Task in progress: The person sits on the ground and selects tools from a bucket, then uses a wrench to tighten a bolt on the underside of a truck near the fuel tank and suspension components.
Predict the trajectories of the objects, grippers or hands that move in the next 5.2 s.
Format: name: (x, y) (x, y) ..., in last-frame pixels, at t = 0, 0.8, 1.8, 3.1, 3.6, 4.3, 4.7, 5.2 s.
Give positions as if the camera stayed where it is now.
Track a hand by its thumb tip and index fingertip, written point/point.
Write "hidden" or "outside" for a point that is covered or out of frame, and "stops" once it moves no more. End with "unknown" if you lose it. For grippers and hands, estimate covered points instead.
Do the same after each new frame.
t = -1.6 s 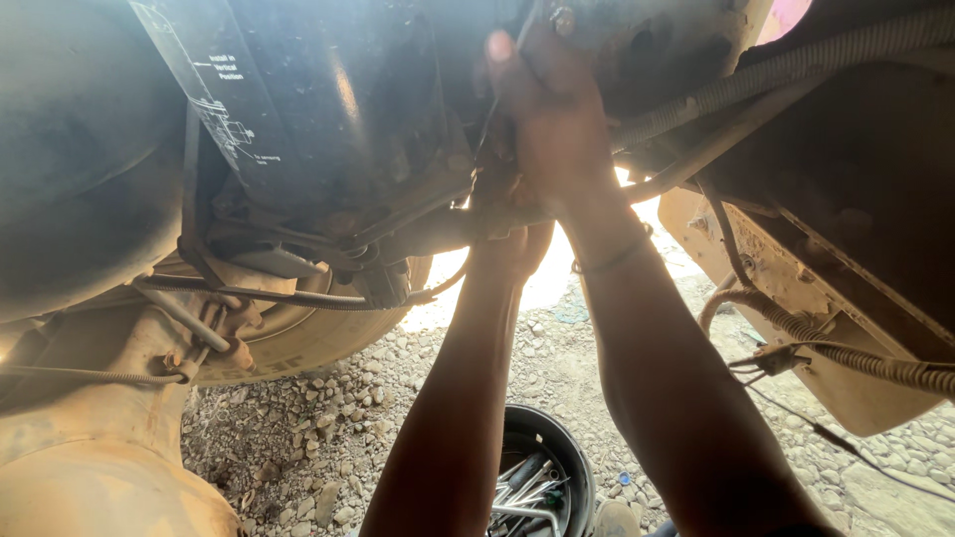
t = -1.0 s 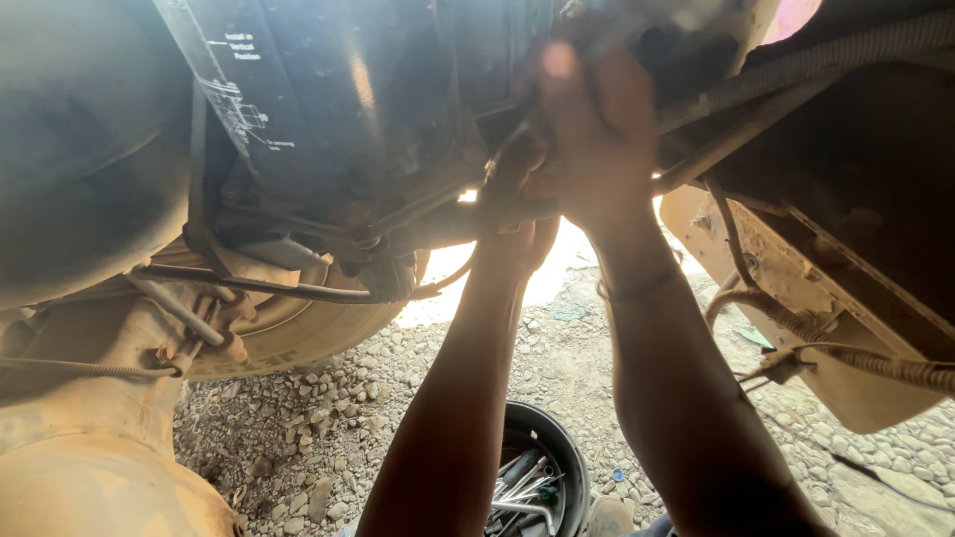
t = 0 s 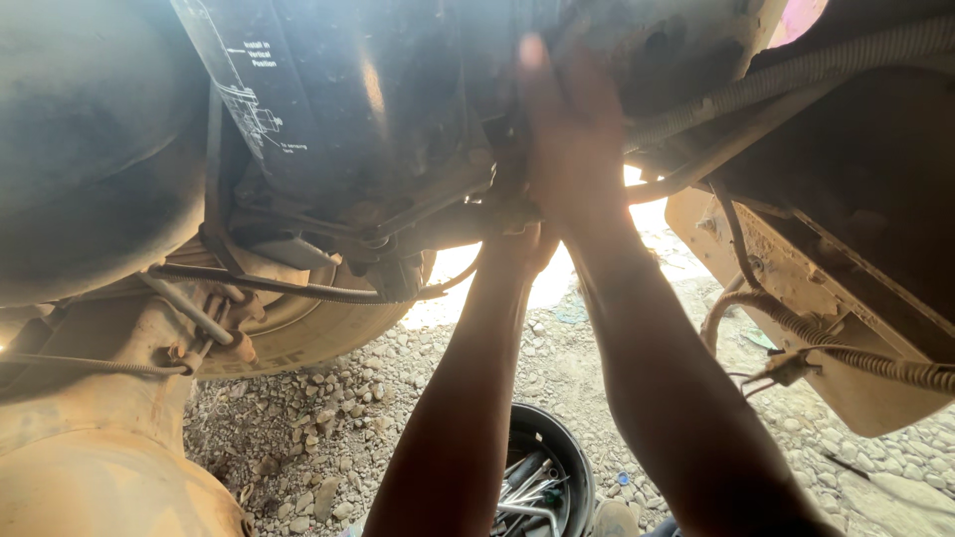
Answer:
silver metal wrench: (525, 92) (519, 78) (524, 99) (511, 81) (613, 164) (584, 135) (553, 101) (513, 76)
left hand: (552, 177)/(566, 149) (550, 161)/(567, 141) (545, 174)/(546, 157) (559, 172)/(560, 149) (521, 168)/(538, 140) (557, 170)/(565, 149) (547, 165)/(552, 153) (546, 157)/(559, 143)
right hand: (527, 65)/(528, 76) outside/(539, 19) (558, 67)/(556, 28) (555, 21)/outside (588, 142)/(570, 136) (547, 116)/(566, 85) (570, 55)/(578, 54) (529, 1)/(528, 16)

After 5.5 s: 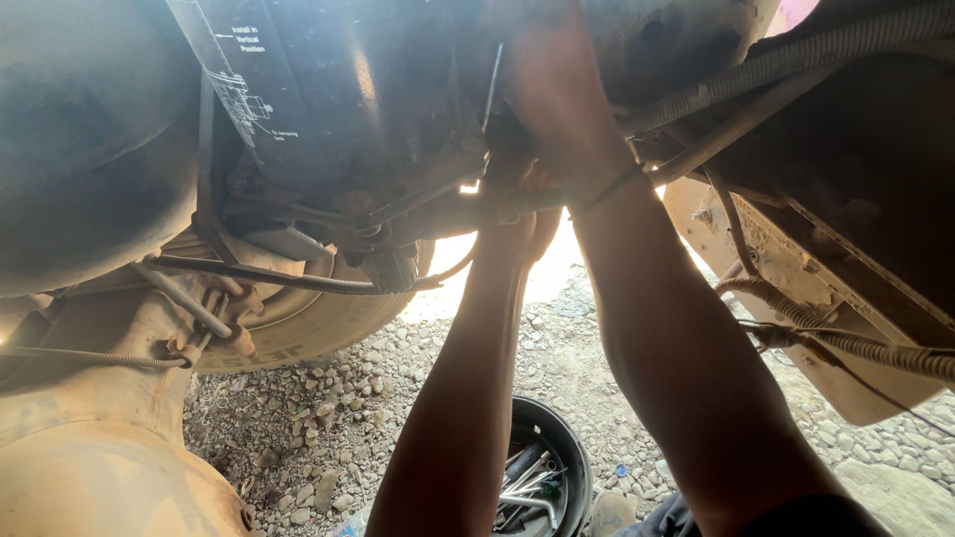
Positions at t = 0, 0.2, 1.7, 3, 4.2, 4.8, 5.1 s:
silver metal wrench: (495, 69) (501, 79) (504, 71) (613, 169) (519, 79) (615, 164) (518, 72)
left hand: (542, 158)/(551, 136) (539, 155)/(550, 132) (525, 159)/(542, 129) (531, 180)/(538, 140) (530, 163)/(534, 143) (536, 165)/(547, 137) (539, 156)/(547, 136)
right hand: outside outside/(509, 8) (539, 16)/(535, 9) (570, 176)/(561, 131) (568, 4)/(556, 8) (580, 150)/(585, 123) (548, 14)/(544, 12)

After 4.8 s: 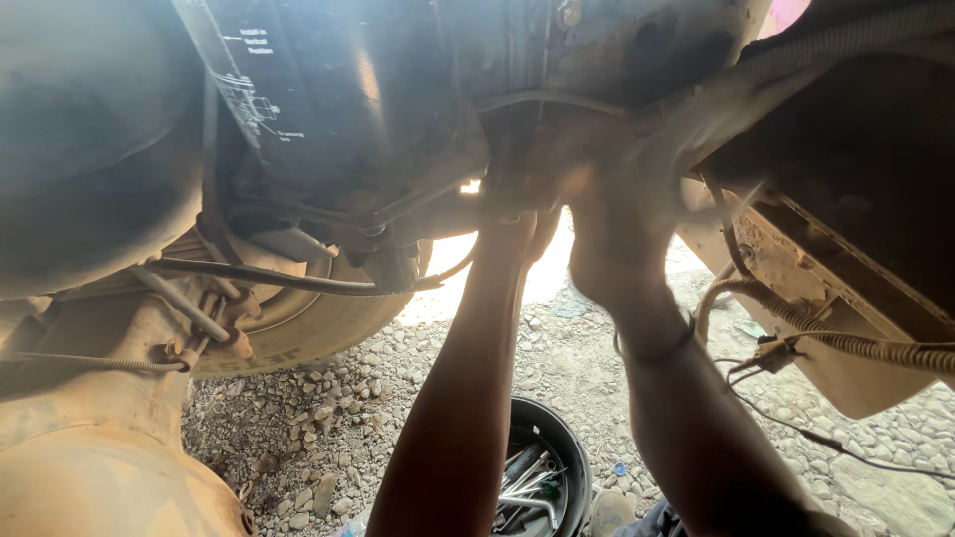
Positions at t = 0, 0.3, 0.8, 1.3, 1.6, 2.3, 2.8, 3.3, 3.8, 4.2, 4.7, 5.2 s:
silver metal wrench: (612, 164) (514, 75) (521, 90) (505, 86) (503, 87) (492, 65) (604, 137) (490, 84) (514, 104) (511, 82) (530, 112) (525, 67)
left hand: (533, 166)/(544, 138) (536, 157)/(544, 138) (534, 151)/(545, 140) (528, 159)/(542, 143) (527, 159)/(542, 140) (540, 157)/(543, 151) (549, 157)/(549, 148) (546, 154)/(548, 141) (548, 159)/(549, 143) (534, 147)/(546, 129) (555, 142)/(572, 125) (537, 146)/(536, 143)
right hand: (578, 151)/(582, 125) (544, 18)/(540, 15) (513, 104)/(526, 47) (546, 25)/(546, 23) (507, 71)/(514, 12) (513, 19)/outside (588, 128)/(575, 107) (492, 44)/(500, 10) (540, 50)/(537, 20) (505, 73)/(519, 20) (534, 122)/(520, 120) outside/(545, 4)

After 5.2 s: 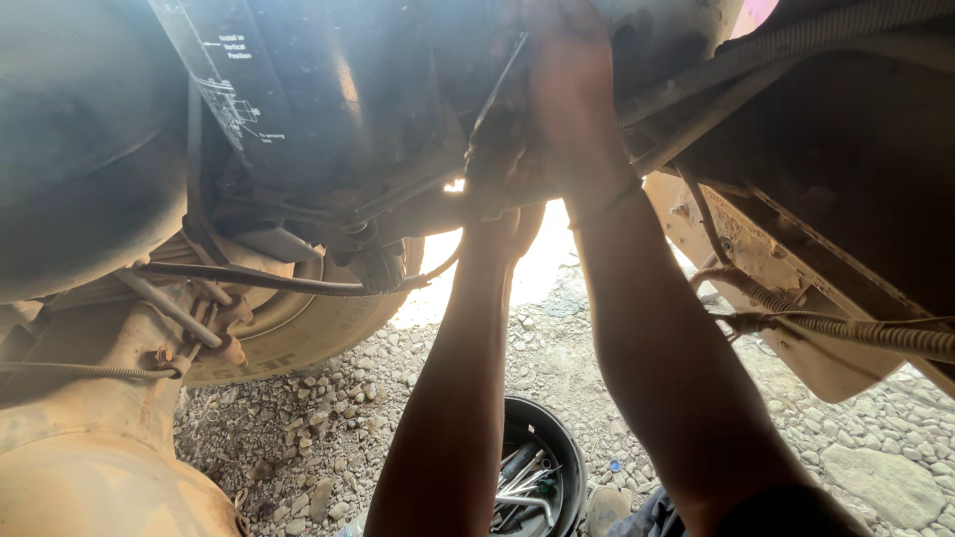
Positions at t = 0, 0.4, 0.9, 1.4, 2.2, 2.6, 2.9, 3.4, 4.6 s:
silver metal wrench: (507, 69) (478, 68) (520, 108) (518, 104) (519, 96) (490, 87) (599, 163) (482, 58) hidden
left hand: (521, 146)/(520, 143) (517, 148)/(523, 139) (508, 161)/(521, 148) (514, 141)/(523, 136) (522, 148)/(529, 139) (523, 151)/(526, 147) (524, 167)/(520, 126) (518, 151)/(516, 155) (524, 143)/(527, 150)
right hand: (531, 3)/(525, 8) (484, 38)/outside (553, 68)/(570, 25) (484, 147)/(520, 83) (582, 19)/outside (501, 58)/outside (562, 177)/(554, 157) (482, 46)/(500, 3) unknown

